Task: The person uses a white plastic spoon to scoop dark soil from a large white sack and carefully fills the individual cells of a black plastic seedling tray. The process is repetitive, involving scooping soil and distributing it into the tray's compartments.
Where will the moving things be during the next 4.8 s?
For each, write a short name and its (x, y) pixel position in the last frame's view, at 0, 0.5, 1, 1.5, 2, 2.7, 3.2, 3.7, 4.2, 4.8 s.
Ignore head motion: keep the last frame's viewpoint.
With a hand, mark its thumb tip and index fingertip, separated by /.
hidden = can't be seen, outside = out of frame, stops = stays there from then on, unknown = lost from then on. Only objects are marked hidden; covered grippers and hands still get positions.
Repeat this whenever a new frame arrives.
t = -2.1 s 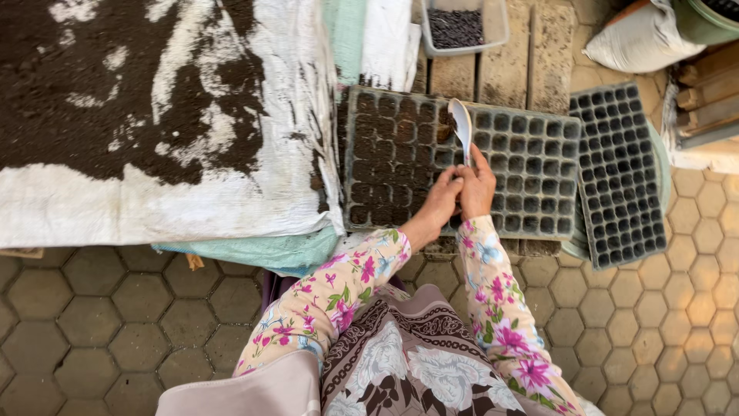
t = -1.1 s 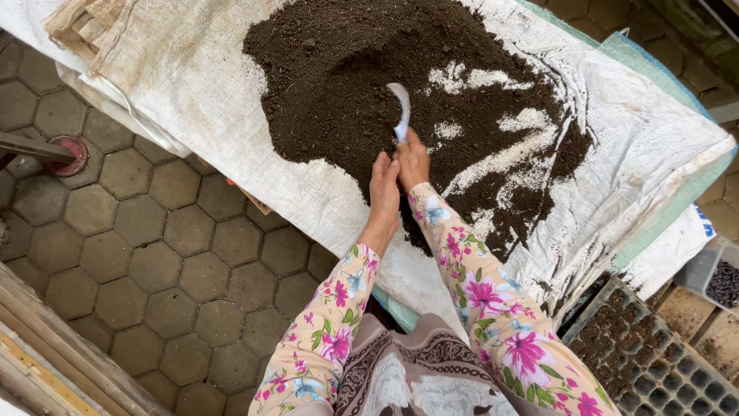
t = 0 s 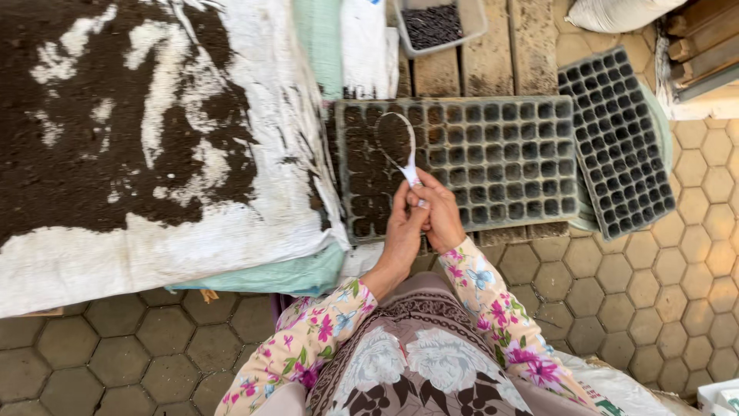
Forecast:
white plastic spoon: (403, 153) (461, 168) (464, 148) (463, 139) (464, 139) (462, 181) (281, 134) (79, 124) (132, 157) (422, 172)
left hand: (424, 203)/(410, 178) (465, 216)/(454, 199) (465, 199)/(455, 185) (463, 187)/(454, 175) (463, 189)/(455, 176) (471, 234)/(460, 217) (323, 192)/(317, 172) (129, 203)/(133, 191) (159, 180)/(148, 170) (416, 225)/(413, 212)
right hand: (418, 187)/(411, 170) (465, 202)/(464, 183) (466, 184)/(466, 164) (464, 173)/(466, 152) (465, 173)/(469, 154) (470, 217)/(471, 197) (313, 167)/(304, 156) (120, 140)/(105, 121) (175, 179)/(163, 166) (437, 204)/(430, 185)

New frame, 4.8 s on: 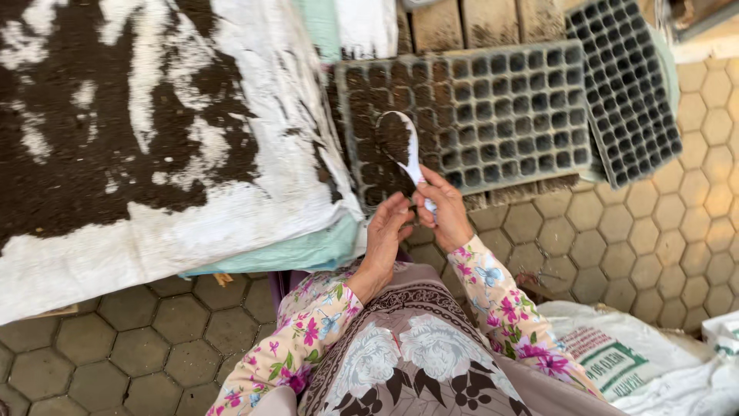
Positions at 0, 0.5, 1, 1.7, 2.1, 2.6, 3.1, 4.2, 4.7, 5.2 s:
white plastic spoon: (406, 154) (469, 159) (469, 161) (466, 163) (444, 146) (433, 138) (117, 131) (102, 129) (412, 171) (472, 181)
left hand: (403, 210)/(400, 195) (393, 189)/(393, 195) (396, 192)/(396, 199) (395, 195)/(395, 200) (400, 193)/(403, 198) (400, 197)/(411, 199) (219, 193)/(234, 175) (137, 166)/(137, 144) (415, 215)/(410, 194) (420, 195)/(421, 193)
right hand: (423, 187)/(416, 167) (475, 191)/(475, 173) (477, 195)/(479, 175) (482, 198)/(483, 176) (462, 184)/(462, 161) (445, 178)/(443, 159) (169, 157)/(157, 140) (156, 161)/(145, 142) (433, 208)/(423, 189) (480, 216)/(477, 199)

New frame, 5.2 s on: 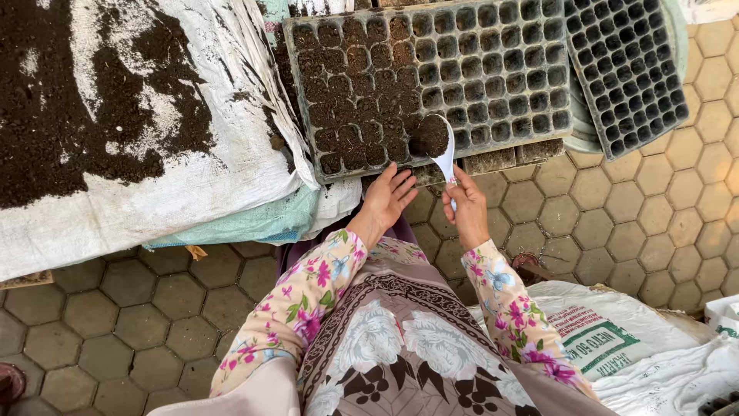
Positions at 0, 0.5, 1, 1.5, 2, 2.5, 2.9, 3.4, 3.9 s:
white plastic spoon: (441, 148) (442, 148) (456, 149) (443, 139) (455, 148) (307, 125) (73, 143) (36, 158) (156, 120)
left hand: (391, 167)/(395, 165) (388, 161)/(393, 162) (389, 162)/(391, 164) (391, 163)/(393, 165) (391, 163)/(395, 166) (331, 161)/(347, 173) (132, 187)/(137, 171) (56, 194)/(57, 178) (191, 164)/(193, 144)
right hand: (450, 185)/(449, 166) (451, 186)/(451, 166) (465, 188)/(467, 166) (453, 179)/(455, 156) (467, 190)/(470, 167) (336, 161)/(331, 143) (119, 164)/(99, 142) (62, 174)/(61, 158) (194, 149)/(187, 130)

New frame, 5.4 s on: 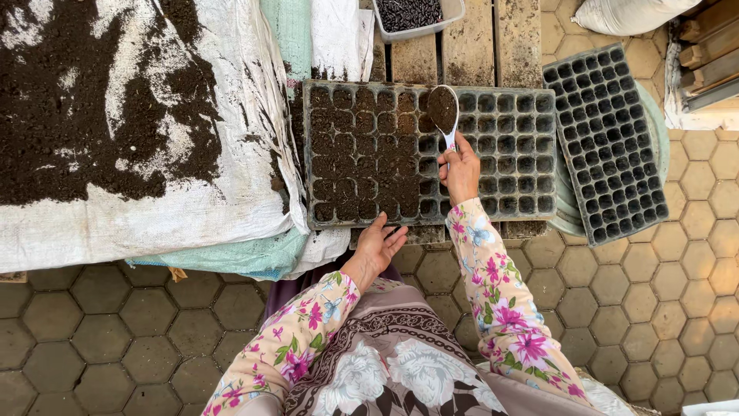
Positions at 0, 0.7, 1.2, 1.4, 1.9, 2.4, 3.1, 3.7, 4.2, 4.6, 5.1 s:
white plastic spoon: (446, 118) (449, 118) (450, 120) (447, 109) (449, 159) (443, 106) (235, 126) (15, 93) (8, 128) (90, 126) (372, 149)
left hand: (383, 214)/(384, 219) (384, 213)/(386, 221) (385, 213)/(387, 220) (386, 213)/(387, 220) (386, 212)/(387, 219) (385, 212)/(386, 219) (296, 188)/(317, 179) (42, 159)/(52, 139) (36, 159)/(43, 154) (147, 168)/(144, 148) (370, 208)/(375, 194)
right hand: (449, 153)/(454, 131) (450, 156)/(456, 132) (450, 158)/(458, 137) (447, 147)/(454, 125) (455, 195)/(459, 172) (447, 147)/(455, 121) (267, 161)/(260, 144) (56, 116)/(47, 95) (40, 141)/(36, 130) (133, 153)/(127, 138) (391, 187)/(385, 168)

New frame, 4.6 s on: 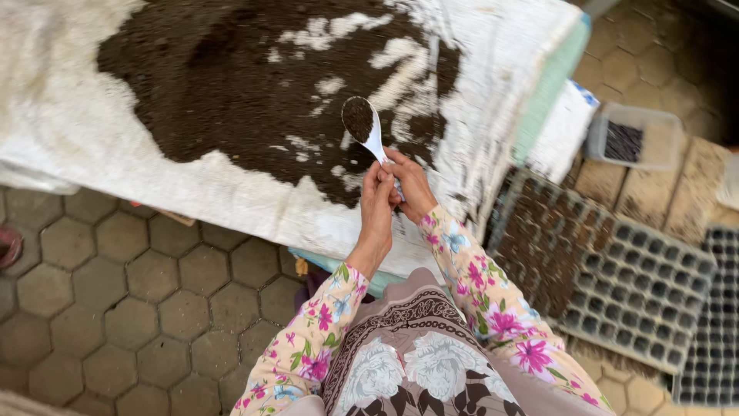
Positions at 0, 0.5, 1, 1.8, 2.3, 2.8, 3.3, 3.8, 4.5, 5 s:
white plastic spoon: (367, 132) (540, 244) (578, 277) (582, 273) (574, 274) (575, 259) (582, 249) (585, 266) (484, 198) (302, 93)
left hand: (389, 179)/(384, 162) (520, 289)/(518, 279) (482, 276)/(472, 278) (483, 278)/(471, 282) (483, 279)/(473, 282) (483, 280)/(474, 283) (483, 281)/(475, 285) (486, 280)/(477, 283) (471, 253)/(489, 254) (312, 140)/(319, 127)
right hand: (386, 164)/(378, 150) (546, 281)/(540, 263) (574, 309)/(575, 293) (576, 303)/(579, 288) (572, 306)/(577, 290) (573, 290)/(578, 274) (577, 281)/(584, 264) (580, 299)/(586, 284) (498, 233)/(492, 215) (319, 123)/(318, 106)

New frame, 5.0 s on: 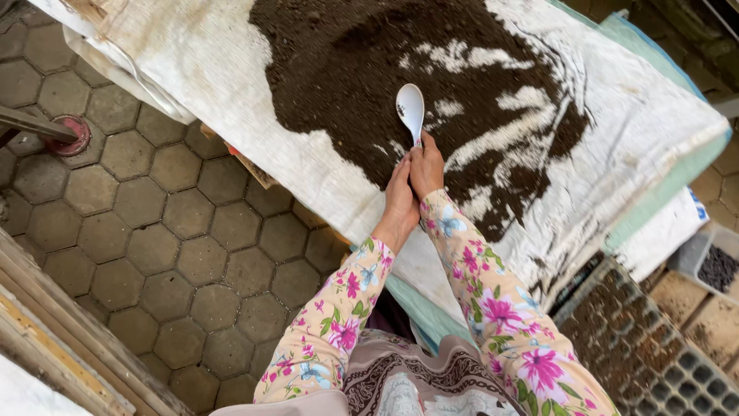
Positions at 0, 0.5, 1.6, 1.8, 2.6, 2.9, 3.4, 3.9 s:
white plastic spoon: (412, 116) (394, 112) (607, 374) (612, 393) (610, 392) (607, 397) (611, 398) (616, 379)
left hand: (405, 161)/(415, 151) (399, 156)/(388, 147) (554, 379)/(549, 375) (543, 353)/(527, 349) (534, 342)/(523, 342) (534, 342)/(523, 342) (536, 343)/(527, 343) (535, 344)/(528, 346)
right hand: (417, 148)/(421, 131) (399, 144)/(398, 129) (596, 411)/(597, 390) outside/(601, 407) outside/(603, 408) outside/(600, 413) outside/(603, 415) (600, 409)/(609, 395)

